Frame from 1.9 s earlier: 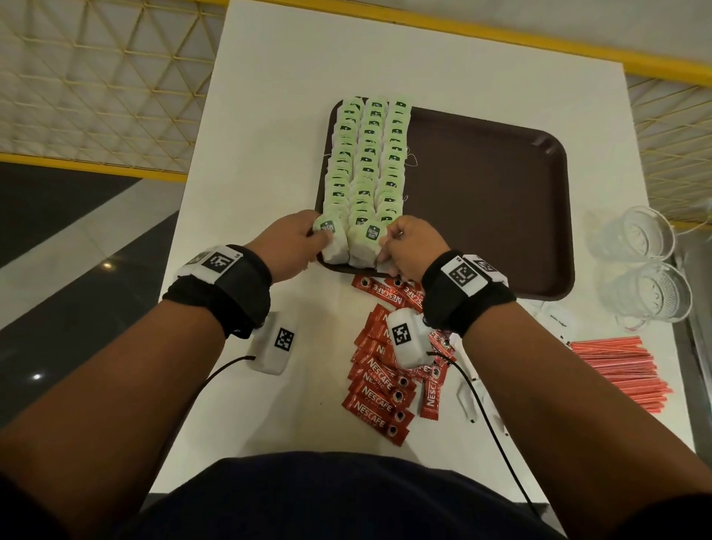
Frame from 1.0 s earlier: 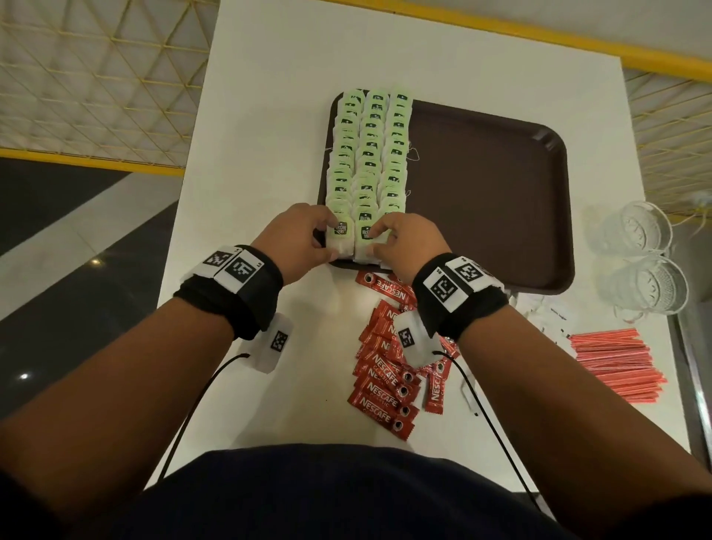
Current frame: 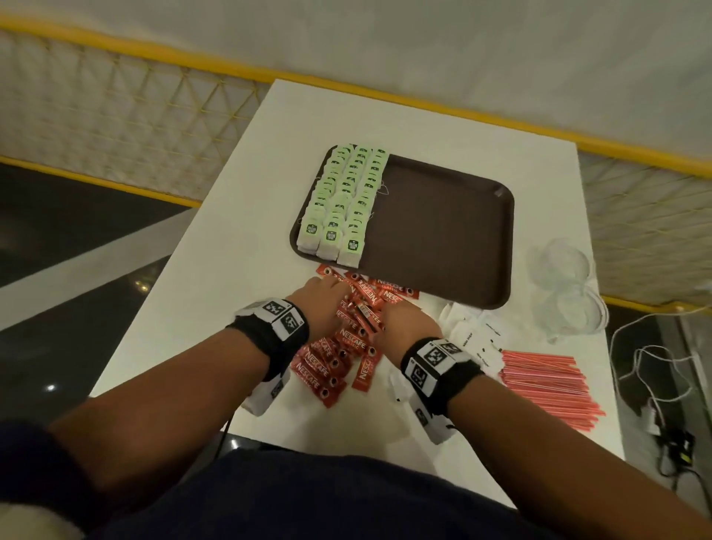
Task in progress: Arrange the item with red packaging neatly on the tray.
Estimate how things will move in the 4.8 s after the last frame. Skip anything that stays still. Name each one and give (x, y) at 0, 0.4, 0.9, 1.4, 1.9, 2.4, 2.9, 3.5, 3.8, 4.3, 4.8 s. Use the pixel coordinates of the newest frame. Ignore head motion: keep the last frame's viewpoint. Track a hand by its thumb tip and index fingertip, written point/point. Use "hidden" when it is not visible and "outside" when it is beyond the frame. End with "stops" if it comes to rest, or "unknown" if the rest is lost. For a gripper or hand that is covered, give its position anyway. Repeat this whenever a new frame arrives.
red Nescafe sachet: hidden hidden (392, 288) (366, 279) (376, 231) (406, 168) stops
red Nescafe sachet: hidden hidden hidden (365, 245) (374, 210) (358, 142) (355, 157) (375, 176) (383, 176) (404, 182) (403, 180)
red Nescafe sachet: hidden hidden (333, 307) (352, 240) (371, 198) (360, 132) (353, 150) (375, 159) (377, 154) (362, 151) (378, 169)
left hand: (344, 320)/(350, 290) (341, 322)/(343, 300) (322, 308)/(319, 306) (344, 252)/(343, 254) (361, 212)/(362, 208) (345, 145)/(350, 148) (339, 157)/(346, 158) (365, 170)/(357, 168) (367, 164)/(358, 165) (349, 156)/(346, 164) (362, 165)/(361, 171)
right hand: (373, 331)/(380, 320) (380, 335)/(382, 329) (398, 312)/(410, 314) (384, 284)/(389, 279) (397, 228)/(401, 224) (425, 175)/(427, 168) (421, 172)/(432, 175) (389, 167)/(398, 165) (399, 177)/(400, 175) (422, 180)/(426, 182) (400, 165)/(399, 168)

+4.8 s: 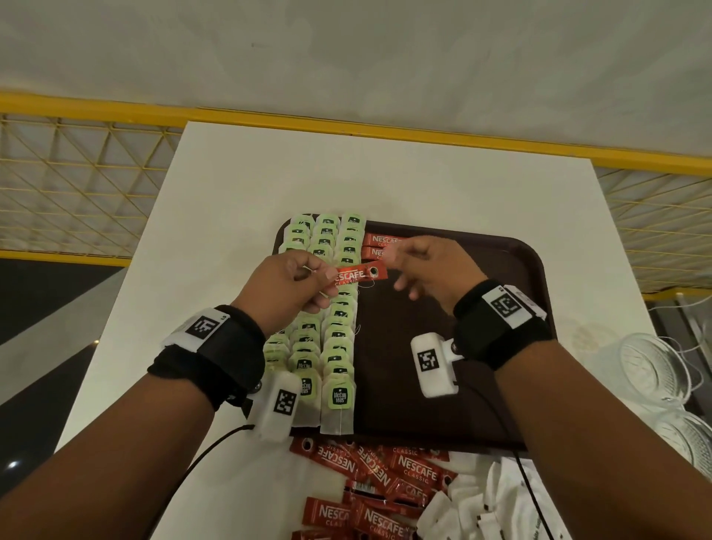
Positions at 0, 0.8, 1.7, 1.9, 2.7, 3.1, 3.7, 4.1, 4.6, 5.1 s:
red Nescafe sachet: (358, 273) (390, 268) stops
red Nescafe sachet: hidden hidden hidden hidden (404, 500) (402, 435) (396, 366) (397, 343) (397, 298) (389, 284)
red Nescafe sachet: hidden hidden hidden hidden hidden (340, 498) (354, 351) (348, 317) (319, 303) (330, 287)
red Nescafe sachet: hidden hidden hidden hidden hidden hidden (336, 333) (334, 303) (302, 284) (304, 269)
left hand: (333, 268)/(331, 272) (331, 266)/(333, 276) outside/(353, 529) outside/(342, 492) outside/(336, 535) (335, 517)/(331, 517) (373, 360)/(350, 369) (366, 332)/(345, 347) (304, 311)/(312, 319) (314, 292)/(316, 294)
right hand: (388, 257)/(386, 256) (410, 266)/(423, 268) outside/(404, 516) outside/(395, 502) (404, 526)/(416, 516) (434, 465)/(430, 454) (433, 378)/(424, 371) (432, 355)/(423, 344) (421, 303)/(427, 299) (411, 284)/(425, 290)

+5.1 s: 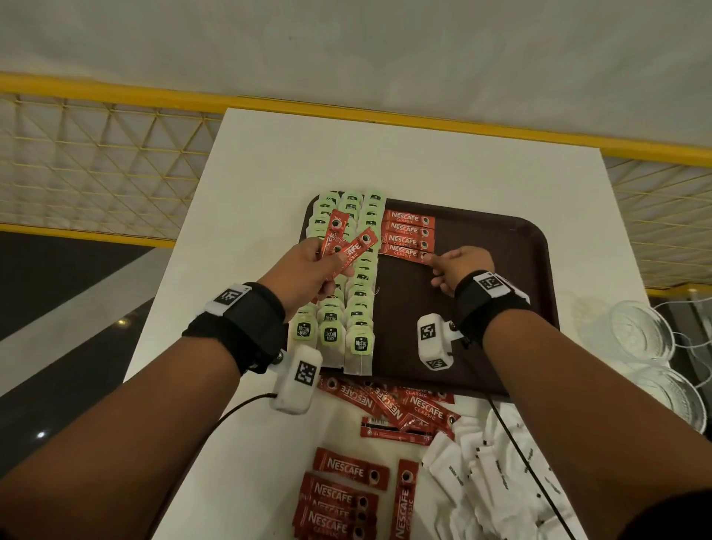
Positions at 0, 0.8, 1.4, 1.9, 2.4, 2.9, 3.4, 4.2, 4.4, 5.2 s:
red Nescafe sachet: (357, 247) (417, 269) (405, 262) stops
red Nescafe sachet: (335, 232) (346, 237) (348, 261) (381, 277) (413, 280) (406, 277) stops
red Nescafe sachet: hidden (346, 237) (356, 248) (371, 262) (351, 256) (362, 267) (409, 282) (407, 291) stops
left hand: (343, 252)/(344, 254) (346, 249)/(346, 259) (345, 272)/(347, 274) (383, 280)/(372, 275) (338, 261)/(348, 270) (350, 274)/(354, 274) (370, 275)/(372, 278) (361, 328)/(357, 336) (359, 384)/(360, 387) (313, 441)/(312, 416)
right hand: (426, 254)/(438, 261) (443, 276)/(444, 275) (425, 260)/(440, 268) (399, 274)/(399, 273) (440, 284)/(442, 285) (433, 265)/(441, 275) (441, 288)/(437, 285) (429, 318)/(438, 320) (429, 393)/(433, 397) (404, 450)/(402, 411)

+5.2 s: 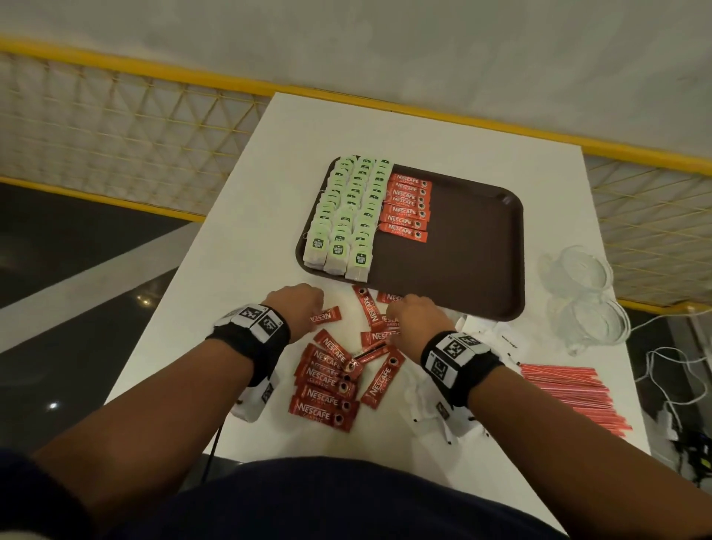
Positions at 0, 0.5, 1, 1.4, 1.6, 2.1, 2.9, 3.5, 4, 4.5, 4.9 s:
red Nescafe sachet: hidden hidden (376, 306) (390, 302) (388, 285) (390, 249) (400, 243) (399, 237) stops
red Nescafe sachet: hidden hidden hidden hidden hidden (381, 244) (367, 217) (402, 251) stops
red Nescafe sachet: (324, 316) (331, 314) (337, 283) (364, 273) (365, 266) (359, 228) (336, 208) (354, 214) (366, 228) (376, 248) (377, 221)
left hand: (316, 325)/(317, 309) (313, 317)/(318, 308) (330, 281)/(326, 286) (390, 284)/(368, 294) (385, 276)/(369, 286) (378, 235)/(373, 243) (350, 209)/(355, 215) (371, 208)/(363, 224) (362, 226)/(361, 236) (382, 241)/(383, 240) (383, 212)/(379, 214)
right hand: (386, 335)/(387, 311) (383, 338)/(388, 328) (391, 331)/(394, 322) (394, 302)/(392, 299) (391, 285)/(392, 285) (405, 251)/(410, 248) (416, 242)/(428, 241) (421, 253)/(424, 252) (413, 247)/(429, 250) (392, 233)/(392, 232) (390, 238)/(390, 238)

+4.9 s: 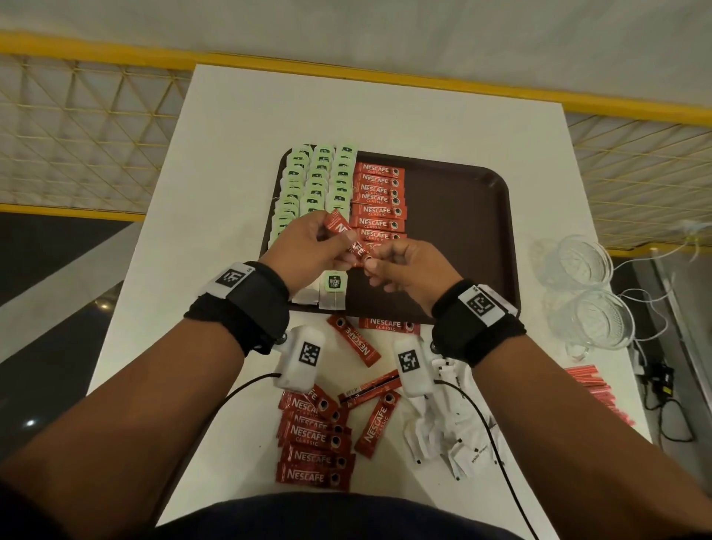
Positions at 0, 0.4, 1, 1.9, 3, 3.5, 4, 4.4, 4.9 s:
red Nescafe sachet: (348, 237) (380, 276) stops
red Nescafe sachet: (388, 325) (388, 325) (388, 325) (374, 341) (375, 292) stops
red Nescafe sachet: (354, 340) (354, 340) (354, 340) (336, 351) (331, 301) (342, 278) (382, 305) (378, 304) (381, 313)
red Nescafe sachet: hidden hidden (307, 387) (307, 387) (307, 387) (307, 387) (307, 387) (307, 387) (319, 406)
left hand: (355, 233)/(349, 234) (336, 260)/(332, 266) (348, 311)/(351, 315) (331, 354)/(331, 349) (333, 291)/(329, 286) (340, 279)/(329, 276) (326, 285)/(327, 285) (319, 298)/(322, 300) (322, 445)/(334, 378)
right hand: (367, 262)/(367, 260) (407, 276)/(406, 277) (397, 284)/(405, 283) (394, 338)/(391, 334) (382, 287)/(385, 285) (354, 297)/(358, 295) (403, 305)/(400, 303) (394, 297)/(403, 292) (378, 424)/(364, 395)

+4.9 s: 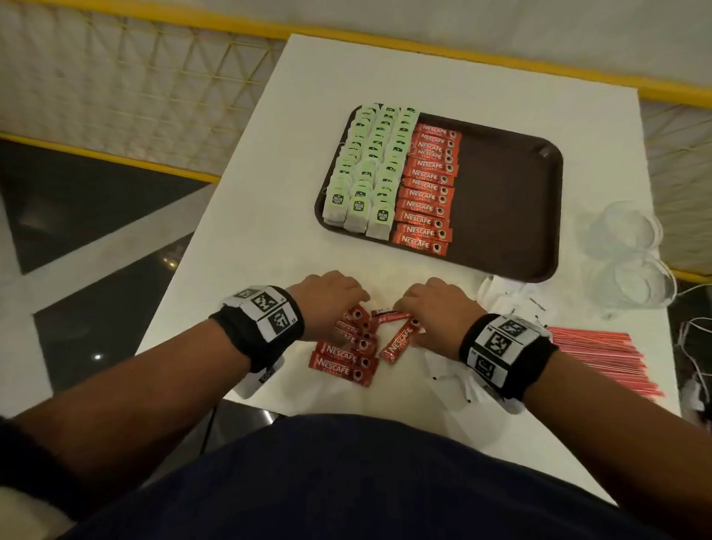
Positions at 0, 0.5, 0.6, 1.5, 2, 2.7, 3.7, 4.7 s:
red Nescafe sachet: (389, 316) (395, 309) (394, 305) (422, 243) (416, 236) stops
red Nescafe sachet: (354, 314) (362, 314) (364, 312) (382, 232) (384, 210) (410, 217) (418, 215) (418, 200)
red Nescafe sachet: hidden (360, 329) (363, 326) (374, 218) (369, 196) (387, 192) (394, 204) (373, 220)
left hand: (352, 342)/(370, 294) (356, 317)/(359, 298) (355, 317)/(359, 297) (377, 230)/(373, 229) (379, 204)/(372, 215) (406, 201)/(399, 204) (404, 210)/(399, 210) (389, 206)/(396, 215)
right hand: (403, 335)/(394, 312) (410, 310)/(402, 300) (409, 308)/(404, 301) (448, 252)/(443, 246) (431, 239)/(438, 237) (423, 212)/(423, 216) (419, 204)/(420, 204) (432, 191)/(437, 196)

